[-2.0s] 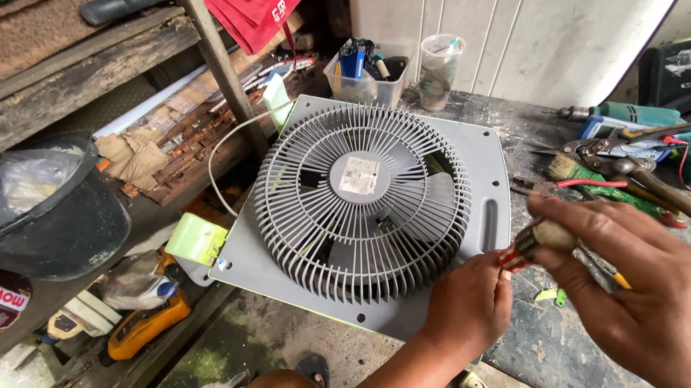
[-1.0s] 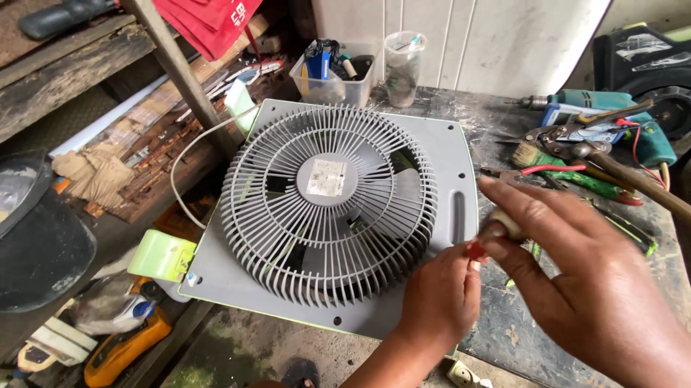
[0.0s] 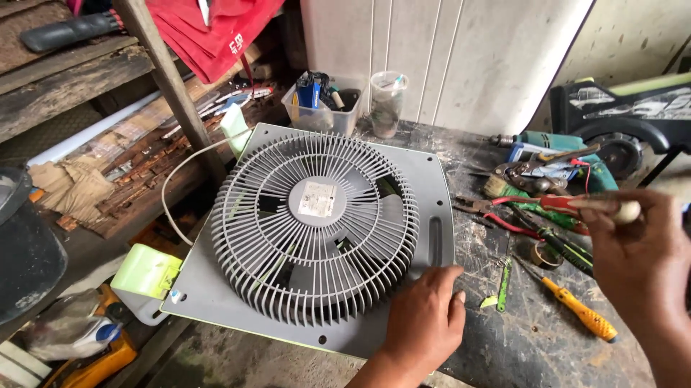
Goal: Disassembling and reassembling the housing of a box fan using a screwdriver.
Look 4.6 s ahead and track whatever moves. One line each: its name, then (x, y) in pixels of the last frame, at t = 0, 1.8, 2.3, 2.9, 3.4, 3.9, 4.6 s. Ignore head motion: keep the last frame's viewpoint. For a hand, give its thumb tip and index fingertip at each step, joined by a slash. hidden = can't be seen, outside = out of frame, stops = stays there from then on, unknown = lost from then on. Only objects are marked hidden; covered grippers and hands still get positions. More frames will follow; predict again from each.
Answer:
green box fan: (316, 228) hidden (276, 132) (324, 110) (321, 133) (337, 114) (337, 112)
screwdriver with stars-and-stripes handle: (572, 206) hidden (533, 243) (536, 240) (535, 243) hidden hidden
right hand: (588, 214)/(618, 196) (547, 268)/(554, 253) (532, 257)/(542, 237) (534, 258)/(542, 235) (525, 257)/(534, 231) (494, 260)/(500, 230) (493, 264)/(496, 236)

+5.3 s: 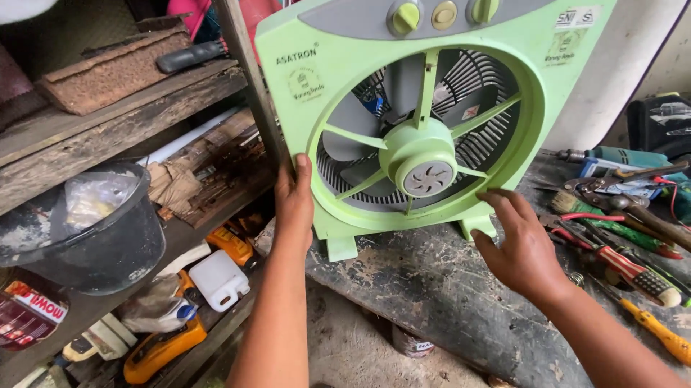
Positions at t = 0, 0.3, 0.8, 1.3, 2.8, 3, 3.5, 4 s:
green box fan: (419, 124) (420, 114) (412, 106) (418, 115) (434, 121) (435, 119) (427, 121) (430, 127)
grey power cord with plug: (519, 260) (519, 260) (519, 260) (519, 260) (519, 260) (519, 260) (524, 251) (592, 171)
left hand: (303, 159)/(292, 147) (307, 155)/(306, 151) (305, 146)/(308, 142) (307, 154)/(307, 150) (322, 166)/(317, 151) (323, 166)/(318, 154) (326, 169)/(316, 161) (341, 158)/(320, 148)
right hand: (475, 235)/(479, 196) (460, 200)/(467, 164) (451, 178)/(456, 146) (453, 183)/(457, 152) (468, 174)/(472, 152) (494, 193)/(492, 167) (508, 270)/(533, 268) (601, 202)/(597, 202)

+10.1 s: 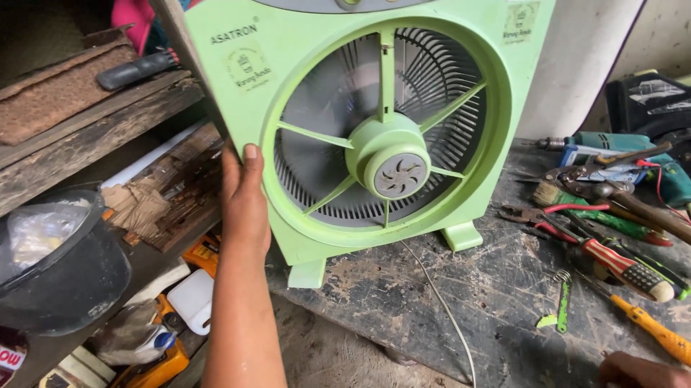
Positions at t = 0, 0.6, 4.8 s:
right hand: (599, 380)/outside outside/(593, 386) (586, 382)/(588, 386)

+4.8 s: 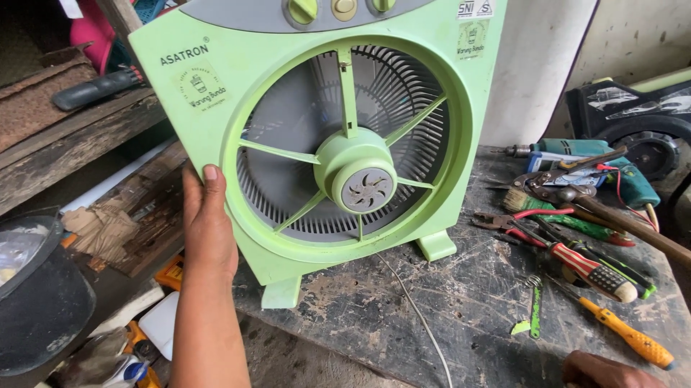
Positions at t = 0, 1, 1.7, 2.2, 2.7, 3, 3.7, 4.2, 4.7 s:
green box fan: (343, 142) hidden hidden (333, 145) (342, 146) (341, 144) (356, 125) (378, 109) (381, 108)
screwdriver with stars-and-stripes handle: (583, 266) (583, 266) (583, 266) (581, 262) (585, 264) (582, 263) (567, 270) (565, 269) (560, 268)
right hand: (565, 382)/(568, 386) outside/(576, 387) (616, 312)/(633, 275) (596, 294)/(624, 272) (601, 306)/(624, 274) (603, 312)/(619, 273) (585, 314)/(603, 301) (586, 316)/(601, 285) (578, 318)/(593, 286)

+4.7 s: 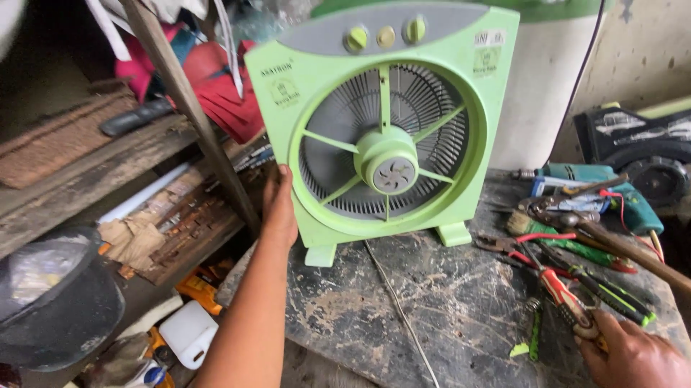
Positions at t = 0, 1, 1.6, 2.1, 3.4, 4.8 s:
green box fan: (383, 140) (381, 148) (380, 152) (382, 146) (381, 141) (365, 166)
left hand: (283, 167)/(285, 155) (278, 183)/(278, 175) (275, 189)/(275, 180) (279, 176)/(283, 171) (281, 188)/(288, 201) (285, 191)/(291, 188)
right hand: (580, 347)/(595, 315) (583, 348)/(594, 318) (588, 346)/(592, 310) (584, 349)/(591, 315) (592, 311)/(592, 304) (309, 285)/(294, 283)

